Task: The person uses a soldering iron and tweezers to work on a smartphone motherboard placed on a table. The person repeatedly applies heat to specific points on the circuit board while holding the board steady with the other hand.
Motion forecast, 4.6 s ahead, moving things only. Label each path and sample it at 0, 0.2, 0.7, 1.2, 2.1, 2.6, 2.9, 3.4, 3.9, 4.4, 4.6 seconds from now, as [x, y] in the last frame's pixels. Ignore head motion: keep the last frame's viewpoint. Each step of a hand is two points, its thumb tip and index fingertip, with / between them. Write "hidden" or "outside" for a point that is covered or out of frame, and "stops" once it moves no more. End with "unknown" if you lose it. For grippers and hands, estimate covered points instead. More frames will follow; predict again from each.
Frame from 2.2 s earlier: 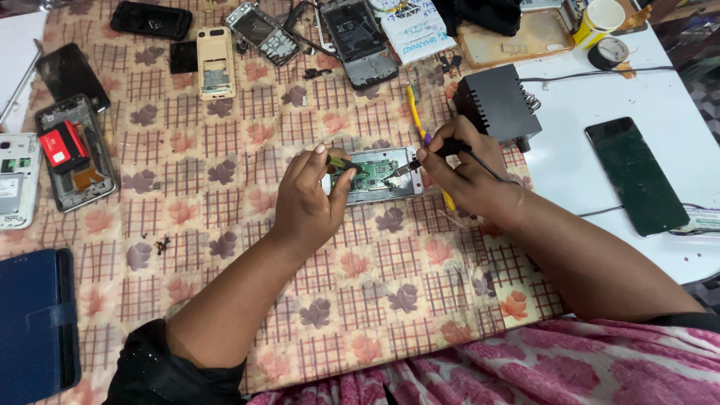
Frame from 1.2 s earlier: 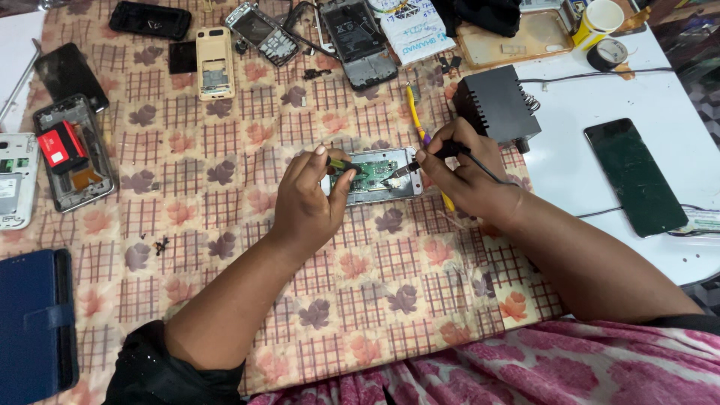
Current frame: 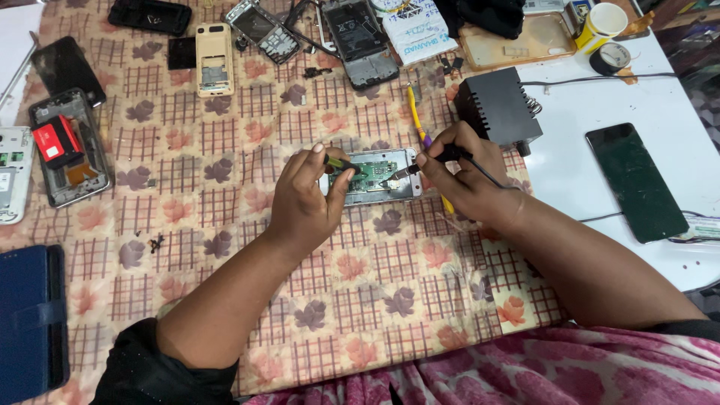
right hand: [423, 158]/[437, 153] [421, 159]/[436, 154] [419, 163]/[435, 154] [418, 163]/[434, 154] [428, 147]/[447, 141] [429, 147]/[448, 141] [426, 151]/[445, 145] [420, 159]/[435, 153] [419, 156]/[436, 149] [420, 152]/[437, 146] [423, 150]/[440, 143]

